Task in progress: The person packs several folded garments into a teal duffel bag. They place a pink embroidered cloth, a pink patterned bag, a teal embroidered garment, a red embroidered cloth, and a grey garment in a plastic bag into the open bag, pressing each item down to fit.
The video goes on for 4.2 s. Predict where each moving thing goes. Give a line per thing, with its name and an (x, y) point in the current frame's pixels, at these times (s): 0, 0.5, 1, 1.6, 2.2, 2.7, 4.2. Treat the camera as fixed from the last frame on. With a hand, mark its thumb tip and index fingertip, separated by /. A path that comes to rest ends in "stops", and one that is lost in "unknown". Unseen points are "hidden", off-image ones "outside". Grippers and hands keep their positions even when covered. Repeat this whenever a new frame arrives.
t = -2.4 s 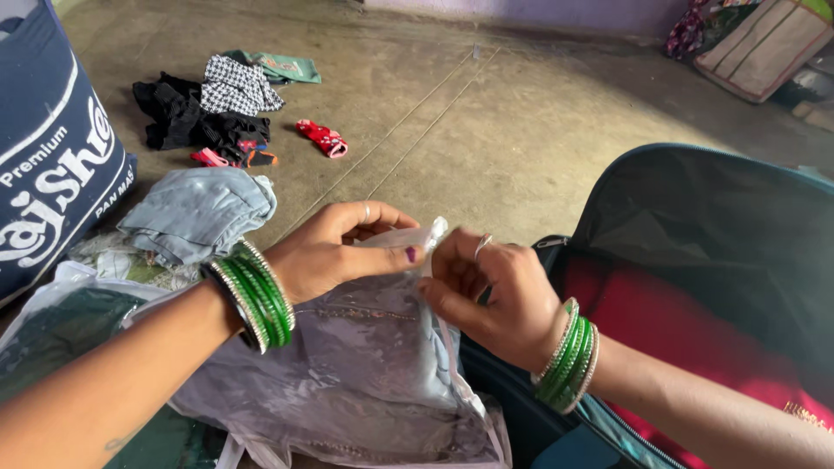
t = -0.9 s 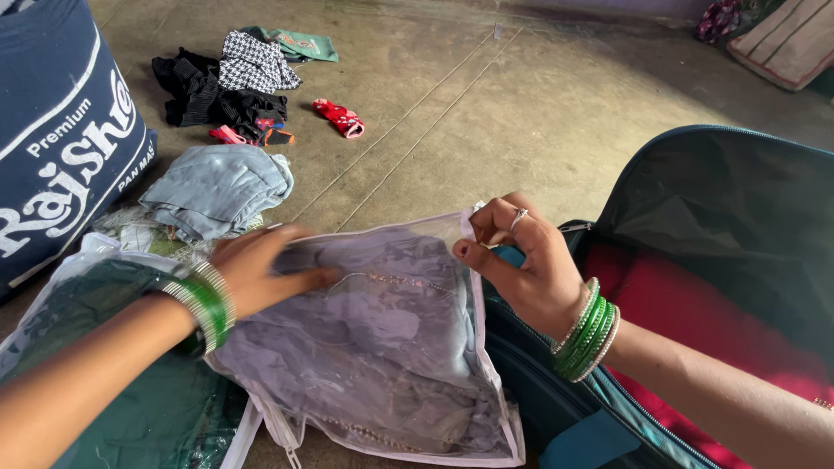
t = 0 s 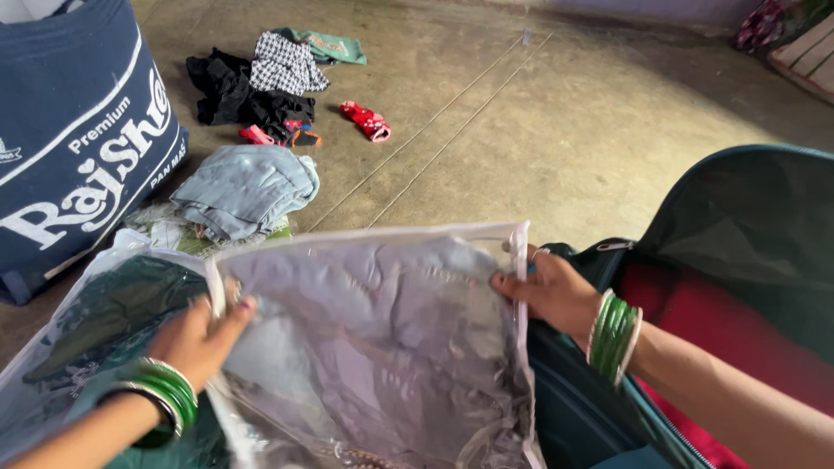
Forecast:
grey garment in clear plastic zip bag: (378, 358) (336, 360) (339, 366) (425, 271) (549, 294) (615, 347) (708, 387)
left hand: (254, 306)/(230, 302) (230, 398)/(186, 340) (226, 459)/(233, 367) (446, 416)/(425, 270) (361, 303)/(384, 337) (531, 246)/(524, 239) (655, 244)/(640, 250)
right hand: (499, 280)/(495, 265) (427, 338)/(423, 299) (378, 442)/(372, 353) (395, 295)/(400, 214) (655, 272)/(636, 198) outside outside

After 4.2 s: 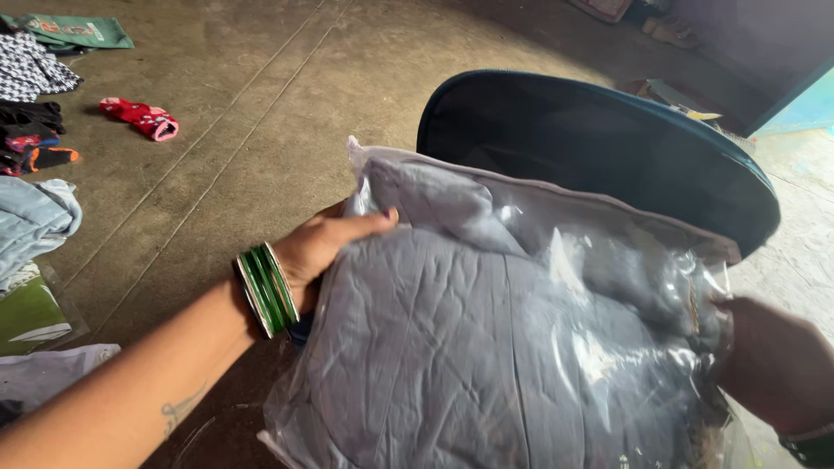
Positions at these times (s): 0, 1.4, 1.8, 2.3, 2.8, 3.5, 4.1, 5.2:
grey garment in clear plastic zip bag: (502, 332) (202, 370) (157, 406) (54, 455) (237, 281) stops
floral saree bag with teal garment: (46, 384) (46, 384) outside outside outside outside outside (388, 338)
left hand: (394, 216)/(407, 221) (0, 376)/(56, 379) outside outside outside outside outside (217, 182)/(261, 222)
right hand: (719, 301)/(677, 307) (269, 195)/(295, 153) (246, 252)/(244, 217) (184, 441)/(164, 399) (229, 268)/(220, 278) (165, 347)/(218, 320) (251, 307)/(266, 306) (550, 266)/(533, 279)

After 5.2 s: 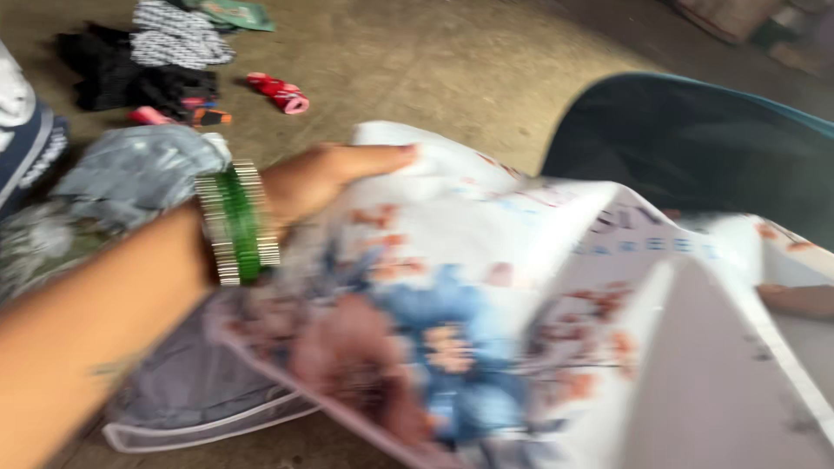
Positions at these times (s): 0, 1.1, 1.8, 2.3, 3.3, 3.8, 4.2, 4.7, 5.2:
floral saree bag with teal garment: (534, 313) (594, 318) (609, 280) (612, 284) (575, 274) (551, 271) (554, 283) (564, 270) (594, 258)
left hand: (415, 152)/(430, 193) (533, 229)/(531, 204) (588, 192)/(596, 142) (685, 275)/(719, 222) (784, 337)/(782, 286) (773, 350)/(763, 309) (777, 401)/(763, 390) (791, 360)/(773, 338) (730, 363)/(765, 323)
right hand: (706, 272)/(673, 283) (777, 345)/(743, 365) (771, 294)/(753, 308) (773, 279)/(752, 297) (774, 299)/(785, 282) (816, 301)/(810, 285) (810, 331)/(811, 314) (797, 304)/(798, 283) (778, 355)/(816, 308)

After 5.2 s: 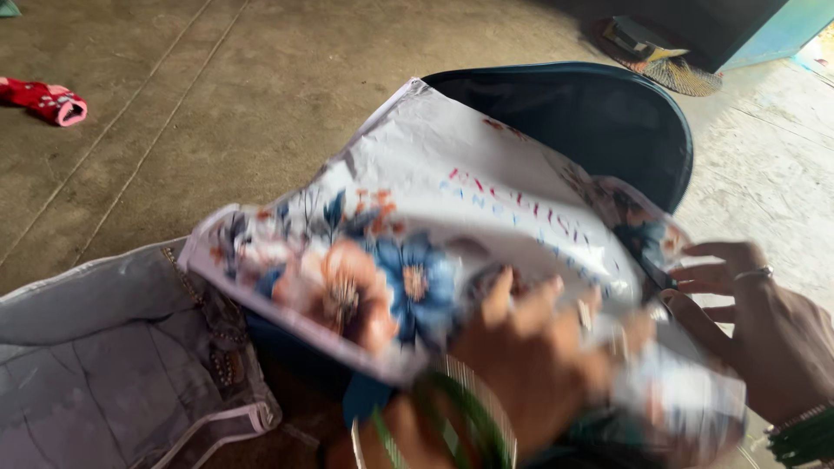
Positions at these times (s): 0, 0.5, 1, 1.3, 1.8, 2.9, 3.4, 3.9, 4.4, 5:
floral saree bag with teal garment: (463, 261) (460, 260) (484, 282) (471, 292) (511, 294) (529, 287) (562, 313) (539, 312) (540, 295) (522, 300)
teal duffel bag: (573, 137) (573, 137) (610, 168) (589, 165) (538, 249) (528, 280) (529, 293) (524, 267) (531, 259) (520, 258)
left hand: (615, 381)/(644, 322) (636, 336)/(706, 301) outside/(652, 454) outside/(581, 464) (363, 466)/(402, 425) (347, 263)/(335, 244) (351, 204)/(373, 180) (369, 192)/(409, 166) (334, 239)/(400, 163) (329, 221)/(389, 159)
right hand: (663, 321)/(690, 261) (640, 427)/(653, 410) (654, 434)/(669, 416) (601, 330)/(596, 310) (393, 337)/(334, 246) (411, 282)/(373, 261) (468, 245)/(451, 193) (425, 243)/(421, 200) (418, 351)/(371, 288) (486, 243)/(462, 190)

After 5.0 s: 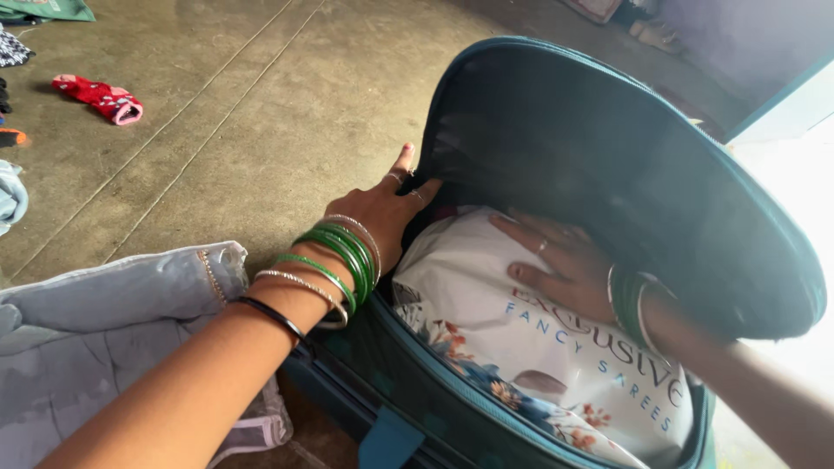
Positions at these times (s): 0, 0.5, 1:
floral saree bag with teal garment: (547, 326) (551, 337) (564, 336)
teal duffel bag: (547, 287) (538, 298) (535, 298)
left hand: (375, 231)/(435, 180) (359, 254)/(436, 193) (343, 263)/(397, 214)
right hand: (518, 267)/(497, 216) (482, 281)/(467, 247) (401, 338)/(370, 297)

